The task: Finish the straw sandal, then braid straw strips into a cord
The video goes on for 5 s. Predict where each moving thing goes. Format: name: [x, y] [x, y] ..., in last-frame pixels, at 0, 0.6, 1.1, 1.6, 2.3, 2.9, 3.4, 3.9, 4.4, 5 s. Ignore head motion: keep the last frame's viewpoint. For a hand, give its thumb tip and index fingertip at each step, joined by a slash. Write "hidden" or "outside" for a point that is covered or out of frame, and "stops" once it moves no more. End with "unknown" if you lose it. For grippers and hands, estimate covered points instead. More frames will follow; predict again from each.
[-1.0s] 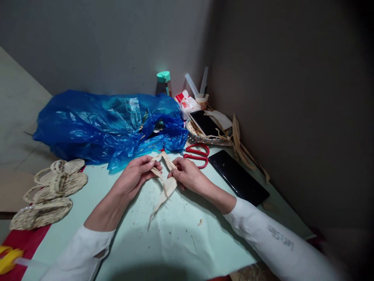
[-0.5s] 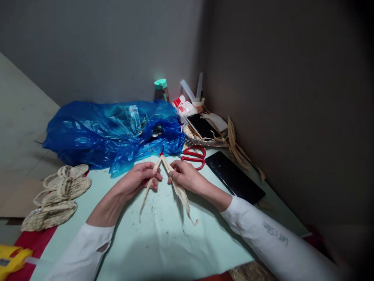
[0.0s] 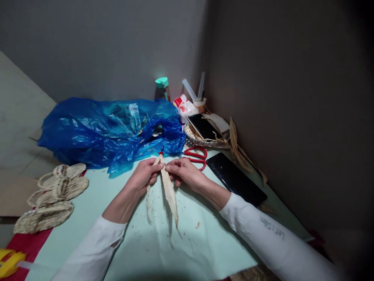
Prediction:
bunch of pale straw strips: [163, 173] [164, 173] [164, 175] [164, 175] [164, 174] [165, 168] [162, 172] [161, 173] [157, 178] [156, 172]
left hand: [169, 165]/[162, 167] [167, 168]/[166, 167] [170, 169]/[163, 171] [168, 172]/[165, 172] [169, 172]/[166, 172] [168, 173]/[165, 173] [166, 174]/[166, 174] [166, 170]/[166, 173] [163, 172]/[163, 162] [162, 169]/[161, 162]
right hand: [167, 168]/[167, 173] [168, 172]/[168, 173] [169, 171]/[170, 177] [169, 172]/[169, 175] [177, 167]/[176, 167] [181, 155]/[184, 157] [165, 184]/[167, 186] [150, 219]/[156, 220] [162, 169]/[160, 164] [162, 165]/[160, 167]

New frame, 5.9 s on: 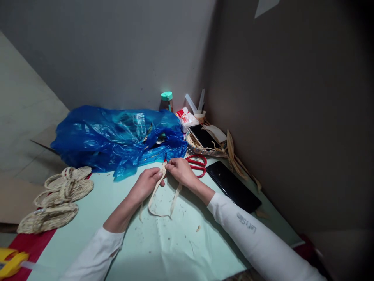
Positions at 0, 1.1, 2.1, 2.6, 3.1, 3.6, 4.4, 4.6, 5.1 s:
bunch of pale straw strips: [162, 176] [169, 178] [171, 176] [162, 179] [162, 177] [164, 176] [171, 179] [167, 174] [168, 179]
left hand: [165, 172]/[163, 183] [171, 162]/[170, 166] [168, 172]/[167, 177] [167, 171]/[165, 173] [169, 171]/[165, 171] [161, 169]/[161, 176] [168, 173]/[167, 175] [166, 168]/[167, 169] [170, 171]/[165, 179]

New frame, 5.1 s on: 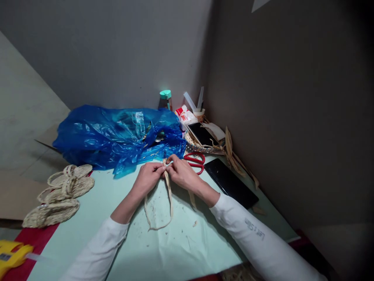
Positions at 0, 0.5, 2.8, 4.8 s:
bunch of pale straw strips: [166, 176] [154, 185] [165, 170] [163, 176]
right hand: [170, 168]/[167, 163] [164, 182]/[159, 176] [177, 159]/[173, 161] [172, 157]/[171, 157]

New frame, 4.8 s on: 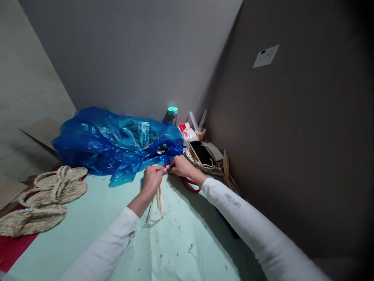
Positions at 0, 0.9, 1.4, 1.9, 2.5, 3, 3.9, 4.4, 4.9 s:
bunch of pale straw strips: [160, 189] [158, 195] [162, 192] [160, 187] [163, 191] [165, 188] [163, 185] [163, 190] [166, 184]
left hand: [166, 169]/[167, 171] [166, 165]/[163, 162] [168, 171]/[168, 174] [163, 178]/[167, 178] [162, 177]/[164, 184] [163, 171]/[163, 176] [167, 177]/[166, 182] [168, 180]/[166, 181] unknown
right hand: [172, 170]/[171, 170] [163, 171]/[163, 173] [168, 175]/[166, 173] [168, 174]/[166, 183] [167, 177]/[164, 184] [168, 176]/[167, 182] [169, 187]/[166, 184] [169, 173]/[165, 180] [168, 176]/[167, 184]

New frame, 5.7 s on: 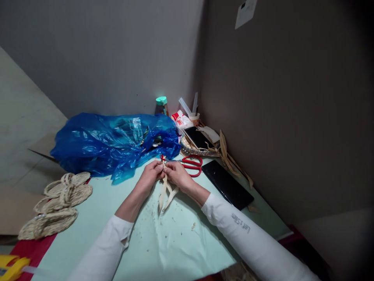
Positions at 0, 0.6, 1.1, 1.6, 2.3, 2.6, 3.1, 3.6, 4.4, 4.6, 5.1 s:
bunch of pale straw strips: [165, 181] [166, 180] [166, 178] [159, 180] [161, 180] [159, 181] [164, 172] [164, 180] [155, 191] [157, 186] [159, 184]
left hand: [165, 167]/[164, 168] [166, 171]/[162, 174] [166, 171]/[160, 175] [163, 172]/[160, 174] [167, 176]/[165, 178] [167, 176]/[162, 179] [171, 185]/[171, 189] unknown
right hand: [163, 169]/[162, 176] [165, 172]/[165, 178] [170, 171]/[170, 175] [162, 174]/[164, 178] [164, 170]/[166, 178] [165, 169]/[165, 174] [167, 170]/[167, 178] [165, 169]/[162, 176] [160, 189]/[156, 183] [162, 174]/[163, 178] [162, 173]/[163, 183]

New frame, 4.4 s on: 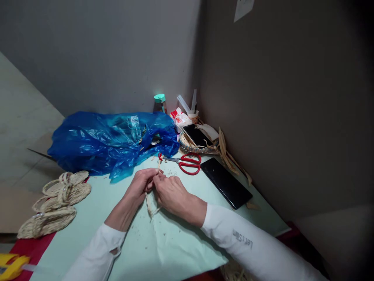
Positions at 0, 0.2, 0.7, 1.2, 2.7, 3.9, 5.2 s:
bunch of pale straw strips: [154, 189] [155, 184] [157, 182] [160, 177] [159, 172] [160, 181] [161, 172]
left hand: [160, 172]/[161, 175] [161, 173]/[159, 175] [163, 174]/[160, 178] [160, 177]/[158, 185] [164, 175]/[155, 182] [161, 181]/[160, 191] [165, 174]/[163, 179]
right hand: [158, 187]/[155, 181] [160, 172]/[161, 176] [160, 171]/[162, 181] [163, 173]/[163, 181] [165, 182]/[164, 183] [163, 175]/[161, 186] [165, 180]/[165, 182]

